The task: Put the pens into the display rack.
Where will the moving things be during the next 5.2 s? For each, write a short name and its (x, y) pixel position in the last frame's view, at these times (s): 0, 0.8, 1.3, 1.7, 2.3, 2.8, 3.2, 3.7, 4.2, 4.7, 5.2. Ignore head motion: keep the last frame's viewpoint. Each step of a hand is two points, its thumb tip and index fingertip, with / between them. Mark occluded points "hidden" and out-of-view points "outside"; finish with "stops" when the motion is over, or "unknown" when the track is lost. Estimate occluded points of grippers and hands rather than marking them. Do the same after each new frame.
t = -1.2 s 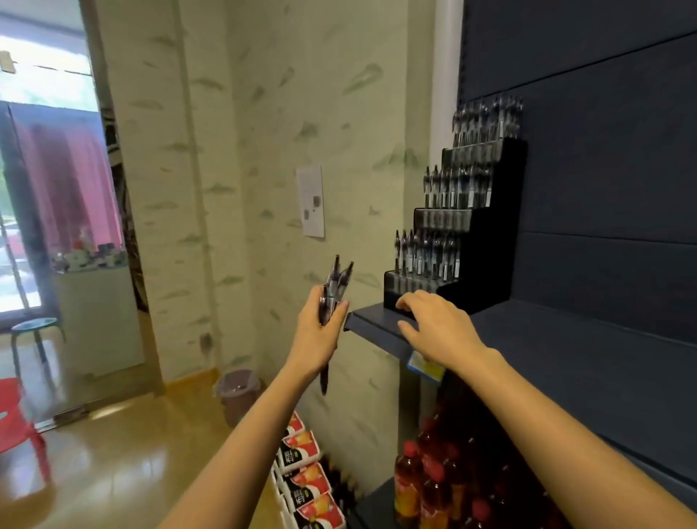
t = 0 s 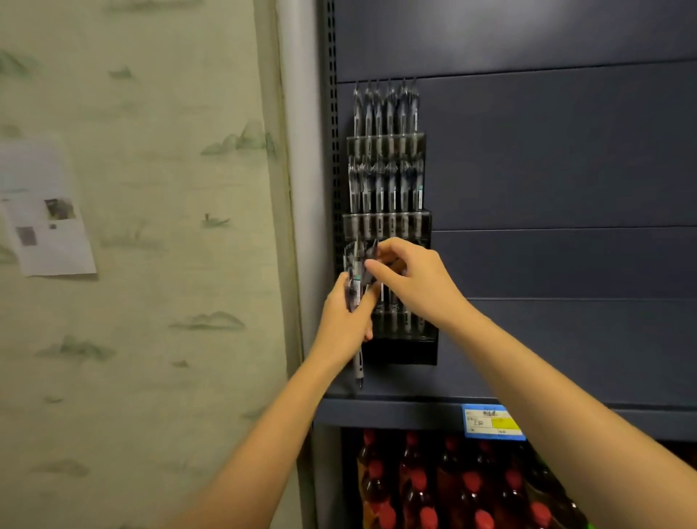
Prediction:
clear black gel pen: (367, 275) (385, 239) (376, 261) (378, 267) (378, 287) stops
clear black gel pen: hidden (331, 269) (327, 270) (329, 269) (337, 268) (350, 267) (398, 219) (396, 267) (392, 283) stops
clear black gel pen: hidden hidden hidden hidden hidden hidden (335, 275) (342, 277) (344, 276) (354, 278) (369, 250)
clear black gel pen: (357, 333) (325, 321) (325, 320) (327, 321) (335, 324) (345, 319) (335, 319) (344, 319) (346, 319) (356, 320) (352, 318)
left hand: (375, 279)/(377, 272) (343, 275)/(341, 284) (339, 274)/(339, 282) (341, 275)/(339, 283) (350, 274)/(348, 283) (360, 266)/(365, 266) (347, 265)/(349, 281) (356, 265)/(356, 282) (358, 266)/(358, 283) (368, 267)/(378, 265) (369, 270)/(374, 283)
right hand: (365, 258)/(366, 252) (390, 209)/(394, 203) (375, 229)/(378, 216) (376, 241)/(382, 226) (365, 235)/(365, 229) (345, 242)/(353, 241) (405, 186)/(414, 172) (392, 241)/(399, 224) (385, 270)/(394, 250) (355, 250)/(352, 245) (375, 220)/(377, 224)

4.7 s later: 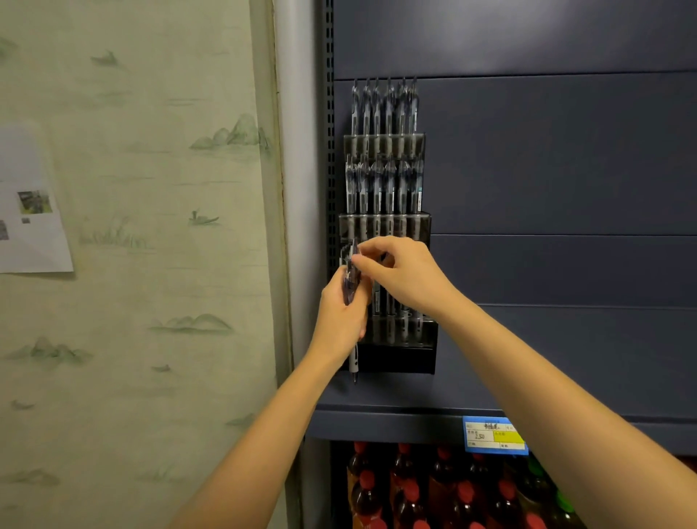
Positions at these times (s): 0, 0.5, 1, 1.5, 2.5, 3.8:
clear black gel pen: (351, 281) (368, 253) (416, 250) (406, 288) (406, 296) (406, 296)
clear black gel pen: (352, 326) (348, 324) (339, 319) (342, 317) (360, 285) (421, 290)
left hand: (366, 271)/(376, 268) (367, 273)/(371, 287) (355, 270)/(367, 287) (360, 268)/(371, 285) (381, 272)/(386, 283) (365, 298)/(345, 291)
right hand: (352, 252)/(349, 247) (374, 221)/(376, 226) (419, 217)/(423, 206) (402, 265)/(408, 250) (359, 250)/(362, 255) (415, 260)/(428, 258)

